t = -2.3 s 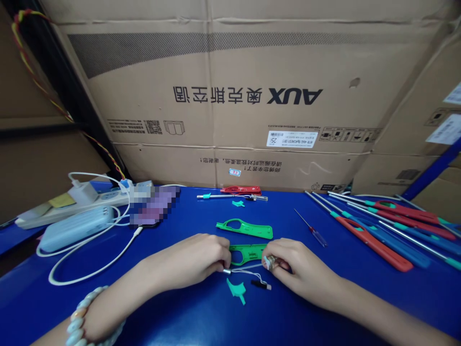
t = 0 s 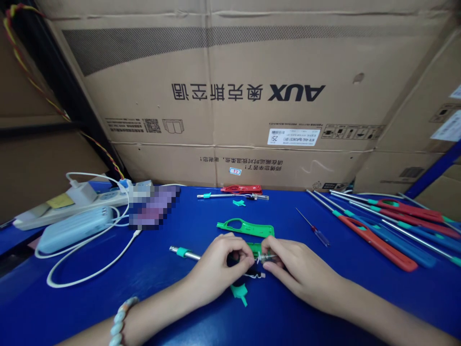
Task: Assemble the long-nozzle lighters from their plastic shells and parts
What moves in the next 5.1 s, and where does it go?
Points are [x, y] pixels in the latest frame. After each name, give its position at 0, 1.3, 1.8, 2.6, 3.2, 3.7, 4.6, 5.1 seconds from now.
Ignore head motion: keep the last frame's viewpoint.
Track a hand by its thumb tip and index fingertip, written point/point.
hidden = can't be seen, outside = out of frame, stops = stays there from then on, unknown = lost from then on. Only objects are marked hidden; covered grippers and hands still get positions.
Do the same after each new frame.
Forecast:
metal nozzle tube with wired igniter: [192, 256] [192, 256] [192, 256] [192, 256] [218, 271] [221, 256] [217, 241] [218, 242]
clear lighter fuel tank: [269, 258] [266, 265] [266, 262] [267, 264] [274, 264] [279, 254] [276, 241] [274, 243]
left hand: [252, 259]/[252, 267] [250, 266]/[250, 278] [253, 263]/[253, 273] [243, 251]/[242, 250] [208, 268]/[222, 274] [217, 257]/[225, 261] [221, 241]/[234, 246] [220, 244]/[231, 247]
right hand: [266, 261]/[267, 262] [265, 271]/[267, 274] [264, 268]/[267, 270] [263, 268]/[262, 269] [269, 267]/[270, 269] [273, 258]/[271, 257] [274, 240]/[268, 242] [270, 244]/[267, 245]

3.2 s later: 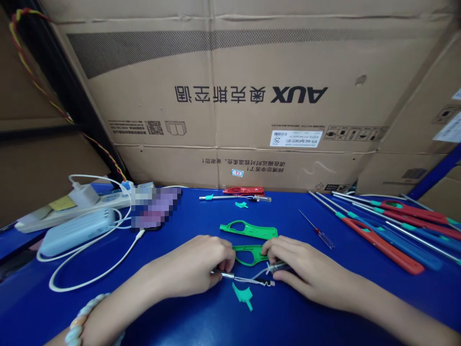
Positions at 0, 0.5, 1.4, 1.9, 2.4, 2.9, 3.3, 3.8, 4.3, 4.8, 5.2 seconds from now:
green lighter shell half: [256, 255] [256, 255] [256, 255] [256, 255] [256, 255] [260, 257] [262, 261] [262, 264] stops
metal nozzle tube with wired igniter: [223, 274] [226, 259] [222, 243] [222, 244] [222, 243] [223, 247] [226, 250] [233, 256] [235, 254] [238, 256] [190, 249]
clear lighter fuel tank: [279, 266] [284, 256] [281, 243] [279, 246] [272, 249] [270, 249] [272, 253] [272, 257] [273, 258] [273, 258] hidden
left hand: [212, 271]/[227, 276] [222, 260]/[230, 263] [225, 244]/[238, 248] [224, 246]/[235, 249] [219, 244]/[232, 247] [220, 248]/[232, 250] [223, 250]/[235, 254] [228, 252]/[235, 259] [232, 251]/[237, 257] [235, 252]/[234, 262] [235, 258]/[233, 265]
right hand: [274, 270]/[275, 272] [278, 261]/[276, 259] [279, 242]/[273, 244] [275, 246]/[271, 247] [274, 250]/[268, 250] [277, 249]/[269, 252] [279, 252]/[275, 259] [279, 258]/[274, 260] [277, 255]/[275, 262] [276, 254]/[276, 262] [281, 258]/[274, 263]

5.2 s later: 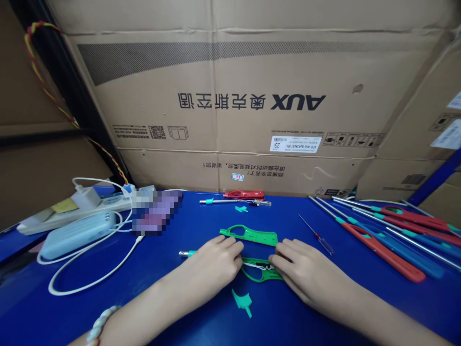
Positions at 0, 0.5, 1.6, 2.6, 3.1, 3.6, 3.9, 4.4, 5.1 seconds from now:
metal nozzle tube with wired igniter: [190, 254] [189, 259] [186, 265] stops
left hand: [234, 263]/[232, 270] [245, 264]/[245, 268] [244, 263]/[243, 269] [245, 264]/[246, 270] [246, 263]/[248, 271] [252, 267]/[251, 270] [248, 264]/[252, 270] [249, 265]/[250, 273] [249, 268]/[243, 277]
right hand: [280, 264]/[273, 269] [281, 266]/[273, 272] [277, 270]/[264, 281] [274, 272]/[263, 280] [274, 271]/[262, 278] [273, 272]/[264, 281] [273, 271]/[263, 279] stops

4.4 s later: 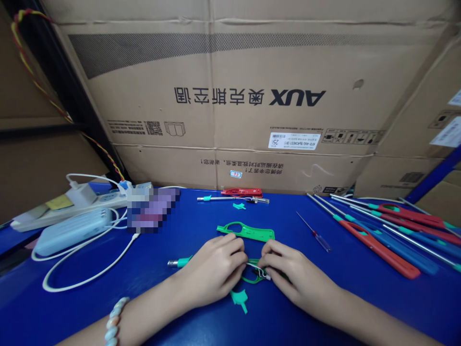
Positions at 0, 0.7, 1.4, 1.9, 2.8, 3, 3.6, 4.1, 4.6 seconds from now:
metal nozzle tube with wired igniter: [183, 262] [183, 263] [183, 263] [183, 262] [185, 262] [184, 262] [226, 263] [172, 261] [179, 260]
left hand: [245, 262]/[246, 269] [245, 265]/[239, 273] [245, 266]/[247, 269] [243, 263]/[244, 269] [240, 264]/[243, 268] [239, 263]/[242, 268] [223, 256]/[230, 264] [226, 256]/[228, 268] [236, 254]/[244, 256]
right hand: [269, 267]/[257, 274] [270, 269]/[258, 274] [269, 269]/[256, 272] [270, 268]/[258, 270] [270, 271]/[260, 273] [272, 267]/[259, 271] [271, 285]/[268, 278] [270, 270]/[269, 276] [269, 267]/[268, 274]

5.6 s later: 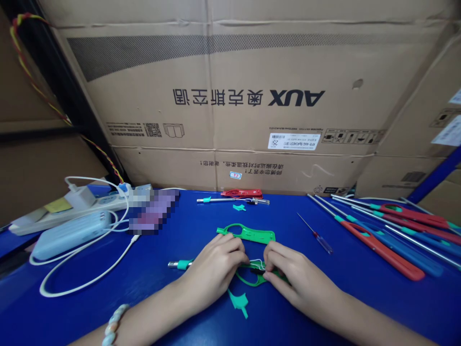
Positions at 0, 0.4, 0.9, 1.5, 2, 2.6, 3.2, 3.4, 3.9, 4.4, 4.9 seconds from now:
metal nozzle tube with wired igniter: [184, 264] [184, 264] [184, 264] [184, 264] [184, 263] [184, 263] [181, 269] [171, 270] [177, 268] [175, 268] [171, 269]
left hand: [243, 259]/[250, 268] [242, 260]/[248, 270] [241, 258]/[244, 269] [243, 259]/[245, 270] [240, 260]/[245, 270] [241, 262]/[245, 272] [242, 266]/[245, 274] [241, 274]/[248, 274] [236, 302]/[253, 308] [240, 295]/[252, 314] [239, 282]/[242, 300]

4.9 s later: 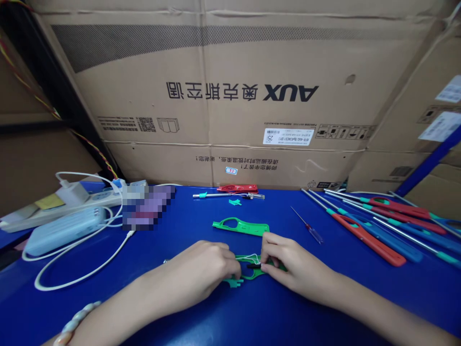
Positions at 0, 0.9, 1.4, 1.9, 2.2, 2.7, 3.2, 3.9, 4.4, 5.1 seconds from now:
metal nozzle tube with wired igniter: [166, 261] [170, 261] [172, 261] [179, 260] stops
teal plastic trigger: [233, 283] [232, 282] [243, 267] [246, 265] [247, 265] [248, 264] [248, 264] [248, 263] [250, 264] [252, 264]
left hand: [233, 271]/[236, 288] [234, 286]/[234, 285] [241, 265]/[245, 267] [242, 262]/[249, 266] [242, 261]/[250, 264] [245, 261]/[245, 262] [244, 259]/[244, 262] [244, 254]/[246, 260] [245, 254]/[244, 262] [244, 256]/[247, 264]

